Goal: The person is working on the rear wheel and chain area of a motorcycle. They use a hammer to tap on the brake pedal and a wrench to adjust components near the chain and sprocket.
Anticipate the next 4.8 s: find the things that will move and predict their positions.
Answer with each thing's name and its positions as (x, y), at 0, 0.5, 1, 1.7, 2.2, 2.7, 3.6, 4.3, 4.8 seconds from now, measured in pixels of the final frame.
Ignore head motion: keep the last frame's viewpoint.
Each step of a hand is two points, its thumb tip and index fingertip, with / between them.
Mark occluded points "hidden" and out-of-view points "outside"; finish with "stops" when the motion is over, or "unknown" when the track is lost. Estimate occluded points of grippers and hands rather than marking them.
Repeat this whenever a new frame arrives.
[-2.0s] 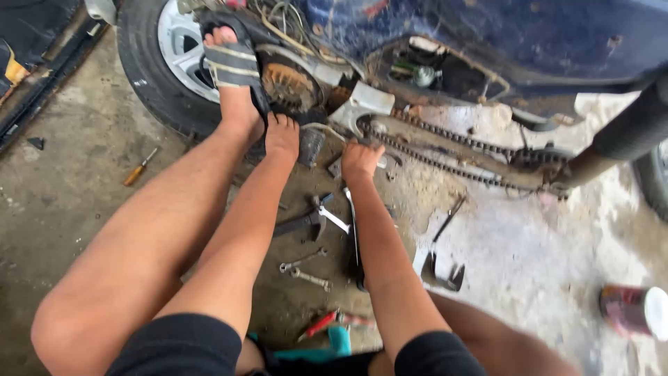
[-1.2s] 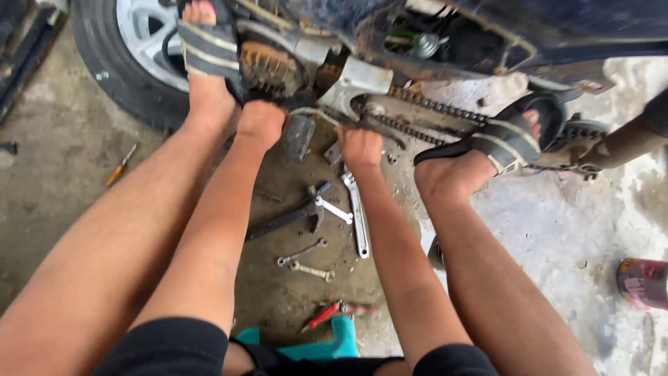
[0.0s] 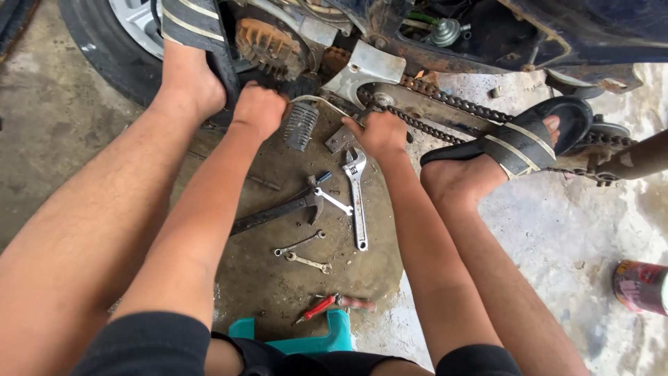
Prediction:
left hand: (277, 107)/(274, 114) (277, 103)/(277, 110) (268, 103)/(283, 107) (282, 103)/(279, 112) (275, 108)/(278, 118) (279, 103)/(288, 111) (276, 106)/(281, 115) (273, 128)/(291, 98) (276, 134)/(291, 104)
right hand: (346, 119)/(370, 142) (342, 119)/(371, 146) (341, 119)/(365, 141) (346, 121)/(363, 133) (342, 127)/(369, 147) (341, 119)/(367, 134) (316, 139)/(330, 109) (316, 123)/(330, 111) (321, 121)/(328, 116)

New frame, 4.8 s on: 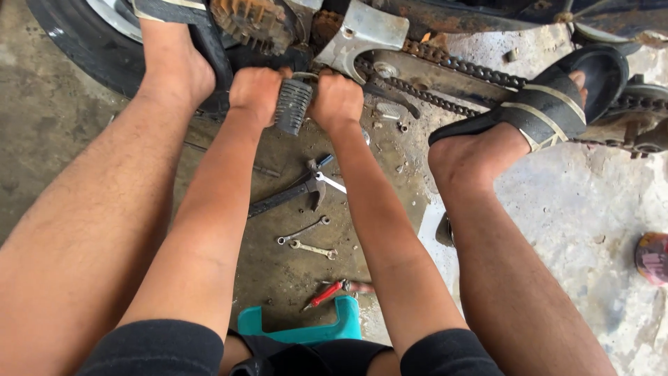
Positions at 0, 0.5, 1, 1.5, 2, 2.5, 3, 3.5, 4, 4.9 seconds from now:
orange-handled screwdriver: (96, 137) (96, 137) (96, 137) (96, 137) (96, 137) (96, 137) (96, 137) (96, 137) (100, 128) (291, 62)
curved metal pedal lever: (308, 75) (307, 74) (312, 74) (312, 73) (311, 76) (320, 70) stops
left hand: (268, 116)/(282, 81) (274, 100)/(272, 90) (277, 78)/(273, 83) (259, 86)/(271, 89) (273, 91)/(272, 72) (263, 192)/(260, 170) (279, 209)/(278, 195) (256, 200)/(256, 192) (119, 153)/(98, 133) (281, 66)/(285, 70)
right hand: (316, 99)/(323, 93) (313, 105)/(326, 85) (352, 102)/(373, 127) (351, 101)/(370, 119) (370, 119)/(405, 104) (332, 203)/(337, 187) (316, 217)/(316, 217) (329, 163)/(328, 157) (337, 159)/(343, 158) (331, 140)/(329, 141)

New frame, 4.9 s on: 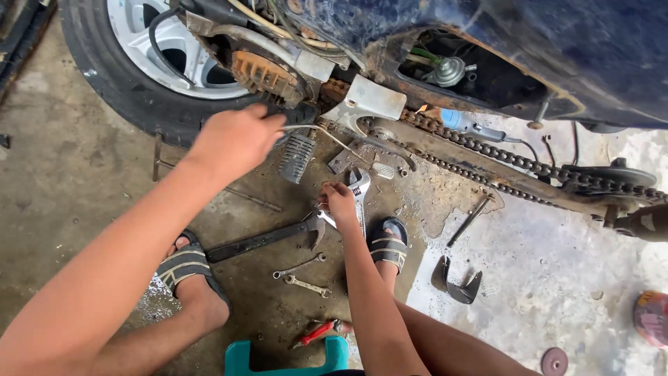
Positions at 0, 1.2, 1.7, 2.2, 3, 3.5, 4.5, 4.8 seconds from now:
left hand: (277, 130)/(280, 132) (318, 153)/(311, 156) (318, 121)/(306, 107) (301, 115)/(301, 106) (313, 120)/(299, 105) (293, 105)/(302, 120) (295, 120)/(296, 105) (297, 116)/(301, 118)
right hand: (324, 185)/(322, 185) (338, 191)/(335, 192) (344, 193)/(342, 194) (344, 195)/(342, 196) (351, 197)/(349, 199) (353, 196)/(352, 198) (355, 188)/(352, 188) (356, 180)/(352, 183)

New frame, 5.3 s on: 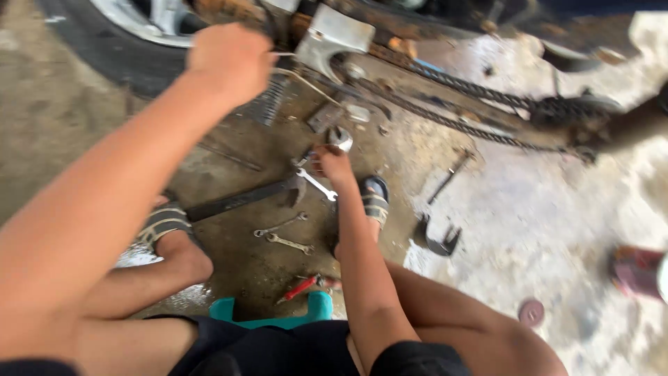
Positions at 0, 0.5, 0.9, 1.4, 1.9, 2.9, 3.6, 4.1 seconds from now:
black-handled claw hammer: (247, 196) (247, 196) (247, 196) (247, 196) (262, 197) (287, 164) stops
orange-handled screwdriver: (278, 54) (264, 166) (221, 178) (193, 192) (212, 169) stops
left hand: (275, 55)/(256, 65) (258, 173)/(268, 147) (216, 185)/(224, 173) (240, 205)/(236, 191) (258, 210)/(248, 194) (234, 64)/(228, 77) (225, 54)/(227, 68) (238, 56)/(239, 71)
right hand: (318, 146)/(315, 148) (363, 169)/(368, 169) (320, 210)/(327, 205) (283, 211)/(288, 220) (271, 187)/(274, 205) (308, 130)/(295, 136) (304, 126)/(291, 135) (310, 131)/(296, 137)

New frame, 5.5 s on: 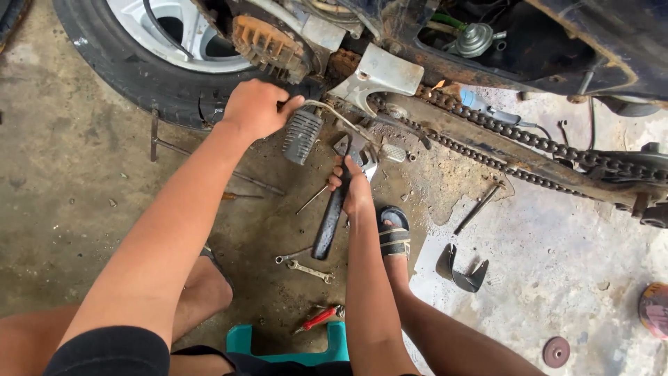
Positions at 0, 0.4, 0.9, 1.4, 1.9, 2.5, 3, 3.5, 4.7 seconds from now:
black-handled claw hammer: (338, 194) (327, 194) (316, 190) (308, 192) (310, 195) stops
right hand: (349, 155)/(337, 162) (357, 147)/(332, 165) (341, 142)/(318, 163) (343, 142)/(316, 160) (332, 146)/(311, 166) (336, 157)/(320, 169) (334, 151)/(318, 167) (333, 152)/(316, 169) (337, 143)/(323, 160)

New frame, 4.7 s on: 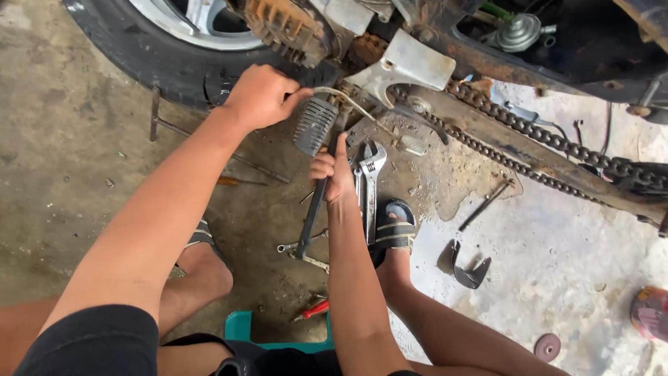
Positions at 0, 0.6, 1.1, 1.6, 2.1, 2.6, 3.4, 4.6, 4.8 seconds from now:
black-handled claw hammer: (320, 188) (320, 191) (320, 190) (321, 192) (327, 187) (330, 188) (319, 189) (347, 214) (347, 214)
left hand: (310, 93)/(280, 108) (308, 92)/(277, 107) (311, 95)/(282, 111) (312, 91)/(277, 106) (312, 94)/(277, 108) (313, 95)/(283, 110) (312, 90)/(286, 107) (304, 93)/(302, 96) (305, 91)/(300, 96)
right hand: (347, 134)/(332, 152) (342, 138)/(326, 158) (342, 138)/(327, 159) (344, 137)/(327, 160) (350, 135)/(333, 154) (353, 133)/(335, 153) (341, 137)/(319, 156) (394, 128)/(389, 142) (392, 136)/(387, 143)

